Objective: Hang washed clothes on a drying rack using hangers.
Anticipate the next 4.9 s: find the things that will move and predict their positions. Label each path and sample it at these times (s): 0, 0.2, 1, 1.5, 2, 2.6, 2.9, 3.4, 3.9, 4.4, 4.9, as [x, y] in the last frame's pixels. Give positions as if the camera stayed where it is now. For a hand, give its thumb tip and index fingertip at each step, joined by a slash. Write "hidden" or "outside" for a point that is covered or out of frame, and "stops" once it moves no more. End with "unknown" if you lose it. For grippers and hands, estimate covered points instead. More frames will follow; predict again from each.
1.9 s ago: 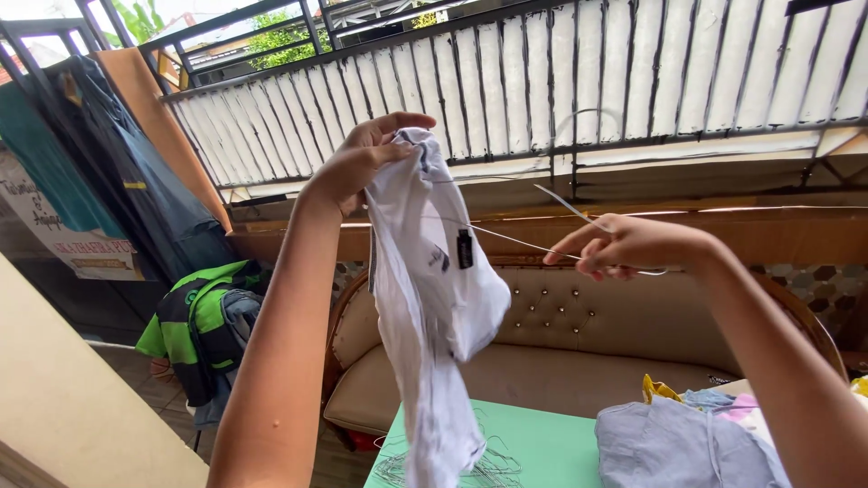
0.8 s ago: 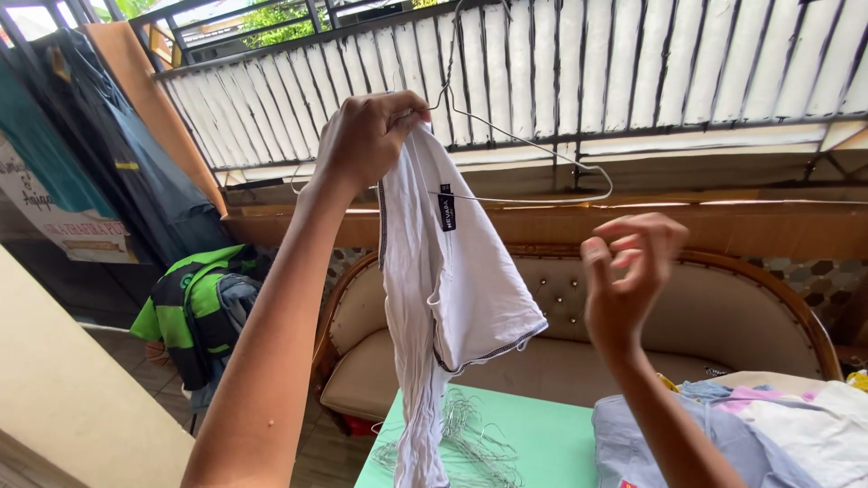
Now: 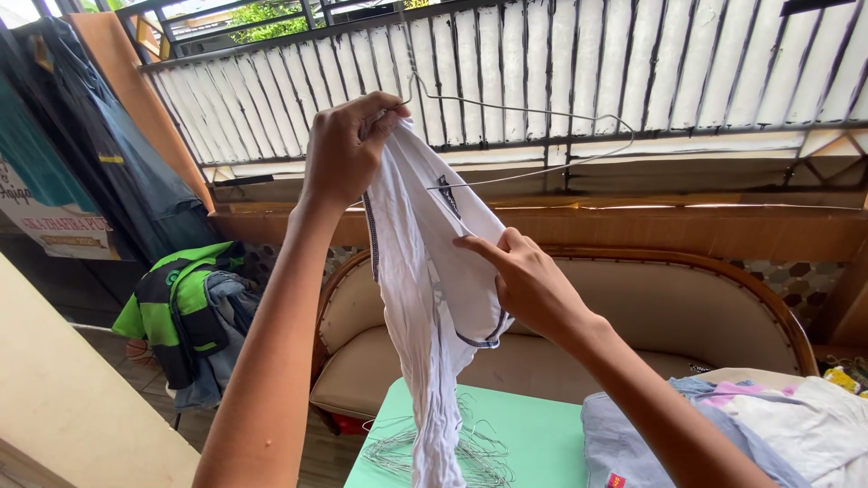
white printed sleeveless shirt: [431, 285] [430, 286] [503, 324] [521, 313] [538, 320] [397, 374] [224, 452] outside outside outside outside
wire hanger: [454, 142] [460, 144] [462, 209] [565, 208] [580, 179] [355, 221] [135, 293] outside outside outside outside
left hand: [395, 111]/[406, 111] [400, 114]/[410, 114] [428, 197]/[433, 193] [456, 166]/[472, 165] [419, 185]/[424, 174] [311, 219]/[312, 233] [54, 313]/[73, 326] outside outside outside outside
right hand: [506, 271]/[465, 237] [514, 265]/[486, 233] [621, 234]/[606, 215] [548, 196]/[532, 196] [572, 157]/[561, 172] [417, 225]/[413, 205] [226, 270]/[245, 270] outside outside outside outside

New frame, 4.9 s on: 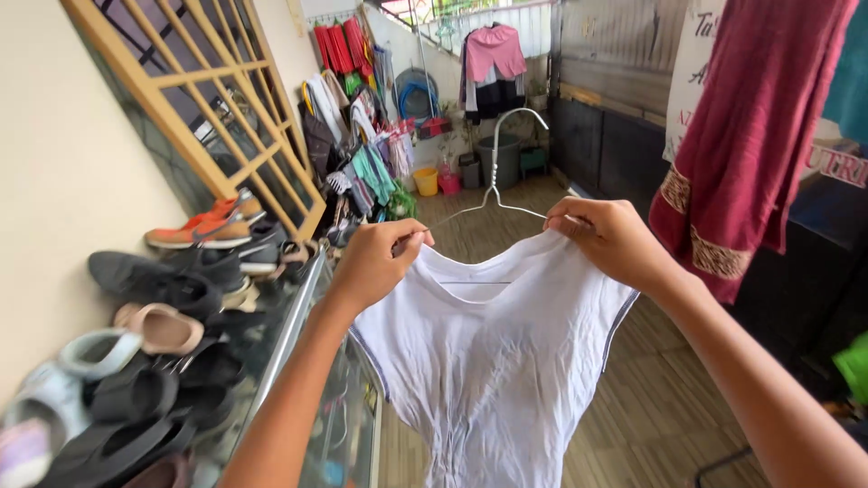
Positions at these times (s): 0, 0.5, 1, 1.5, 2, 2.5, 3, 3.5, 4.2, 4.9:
white printed sleeveless shirt: [495, 359] [449, 224] [471, 163] [477, 138] [485, 116] [496, 107] [495, 87] [497, 67] [501, 72] [496, 77]
wire hanger: [491, 224] [441, 144] [468, 108] [479, 92] [492, 81] [494, 77] [494, 62] [500, 39] [506, 41] hidden
left hand: [421, 231]/[425, 233] [405, 155]/[406, 157] [436, 121]/[433, 121] [452, 103]/[450, 103] [468, 87]/[467, 87] [477, 89]/[477, 86] [478, 73]/[478, 69] [484, 48]/[484, 45] [490, 54]/[490, 47] [535, 100]/[541, 94]
right hand: [561, 216]/[555, 214] [492, 151]/[494, 151] [503, 112]/[505, 111] [511, 96]/[511, 93] [518, 90]/[518, 86] [521, 79]/[522, 76] [517, 63]/[520, 61] [522, 41]/[525, 39] [530, 48]/[532, 42] [555, 102]/[562, 98]

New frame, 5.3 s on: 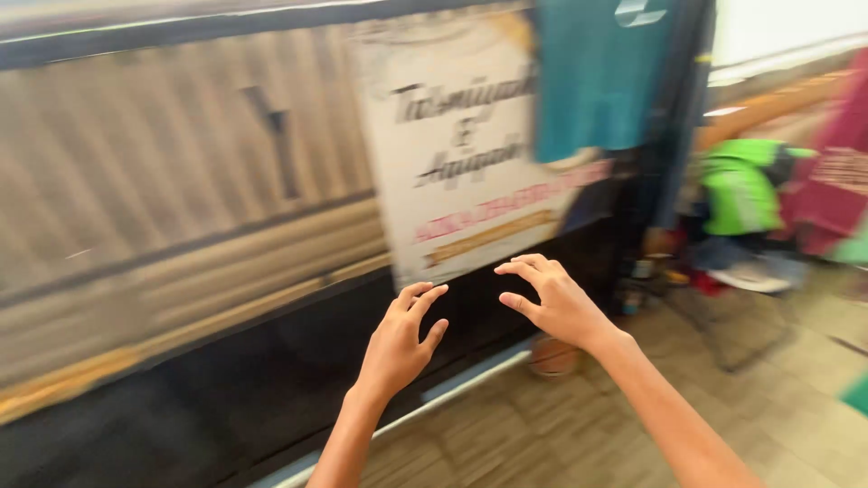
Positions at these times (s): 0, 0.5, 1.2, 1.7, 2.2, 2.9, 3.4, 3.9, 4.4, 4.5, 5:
left hand: [446, 327]/[443, 291] [731, 285]/[738, 242] outside outside outside outside outside outside outside outside outside
right hand: [503, 302]/[500, 275] [850, 301]/outside outside outside outside outside outside outside outside outside outside

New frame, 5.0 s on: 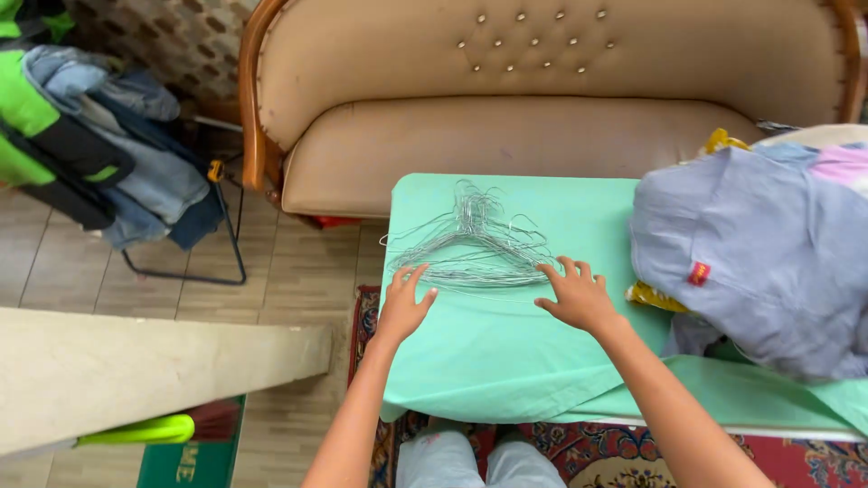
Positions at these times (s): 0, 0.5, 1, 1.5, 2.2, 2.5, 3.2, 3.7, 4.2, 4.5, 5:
wire hanger: hidden hidden hidden [477, 233] [762, 148] outside outside hidden outside outside outside
lavender-grey headscarf with red label: [759, 258] [759, 258] [759, 258] [759, 258] [759, 258] [759, 258] [824, 96] outside [665, 27] [586, 25] [696, 64]
left hand: [435, 288]/[426, 261] [428, 259]/[419, 234] [421, 255]/[418, 221] [430, 244]/[418, 212] [685, 187]/[667, 141] [857, 310]/outside outside outside outside outside outside
right hand: [537, 298]/[539, 260] [514, 283]/[514, 243] [499, 271]/[501, 225] [523, 247]/[524, 231] [793, 261]/[776, 249] outside outside unknown

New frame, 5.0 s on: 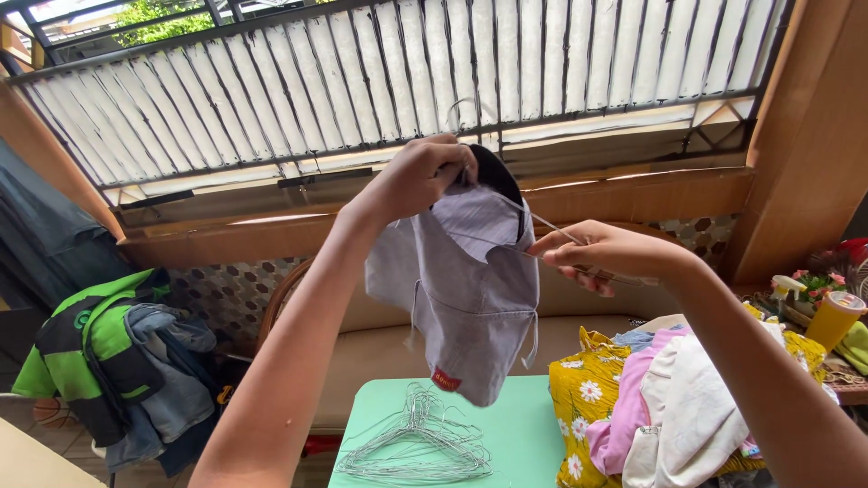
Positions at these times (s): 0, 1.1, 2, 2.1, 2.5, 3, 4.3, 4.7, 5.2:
wire hanger: [495, 210] [447, 193] [491, 211] [485, 201] [426, 196] [404, 191] [519, 167] [482, 163] [426, 173]
lavender-grey headscarf with red label: [468, 285] [436, 267] [446, 299] [434, 290] [442, 277] [454, 284] [474, 278] [468, 273] [459, 269]
left hand: [459, 173]/[474, 175] [434, 129]/[437, 134] [466, 158]/[462, 108] [480, 177]/[473, 151] [421, 157]/[428, 142] [410, 165]/[411, 152] [406, 194]/[423, 181] [489, 159]/[473, 145] [420, 145]/[423, 126]
right hand: [552, 262]/[532, 251] [537, 281]/[535, 258] [548, 287]/[526, 256] [548, 286]/[521, 253] [566, 284]/[558, 258] [587, 246]/[583, 235] [514, 165]/[513, 155] [480, 159]/[479, 149] [596, 209]/[583, 195]

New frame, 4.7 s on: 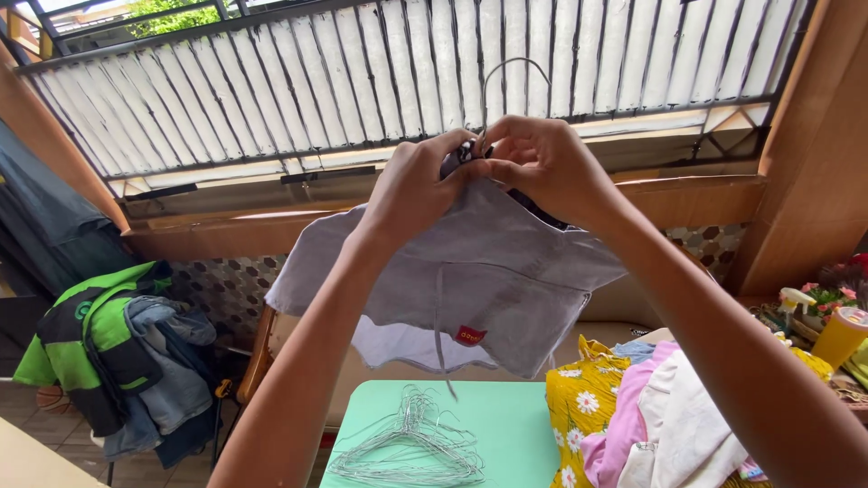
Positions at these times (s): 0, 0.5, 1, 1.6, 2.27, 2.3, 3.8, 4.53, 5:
wire hanger: [481, 169] [426, 178] [498, 196] [540, 168] [558, 163] [556, 163] outside outside outside
lavender-grey headscarf with red label: [468, 278] [458, 273] [501, 265] [497, 259] [514, 257] [506, 262] outside outside outside
left hand: [489, 166]/[474, 151] [420, 151]/[423, 131] [495, 174]/[496, 156] [438, 218]/[444, 215] [372, 253]/[378, 242] [361, 254]/[367, 243] outside outside outside
right hand: [479, 166]/[479, 155] [598, 217]/[584, 203] [537, 163]/[547, 154] [534, 87]/[515, 93] [559, 76]/[545, 83] [559, 76]/[544, 85] outside outside outside

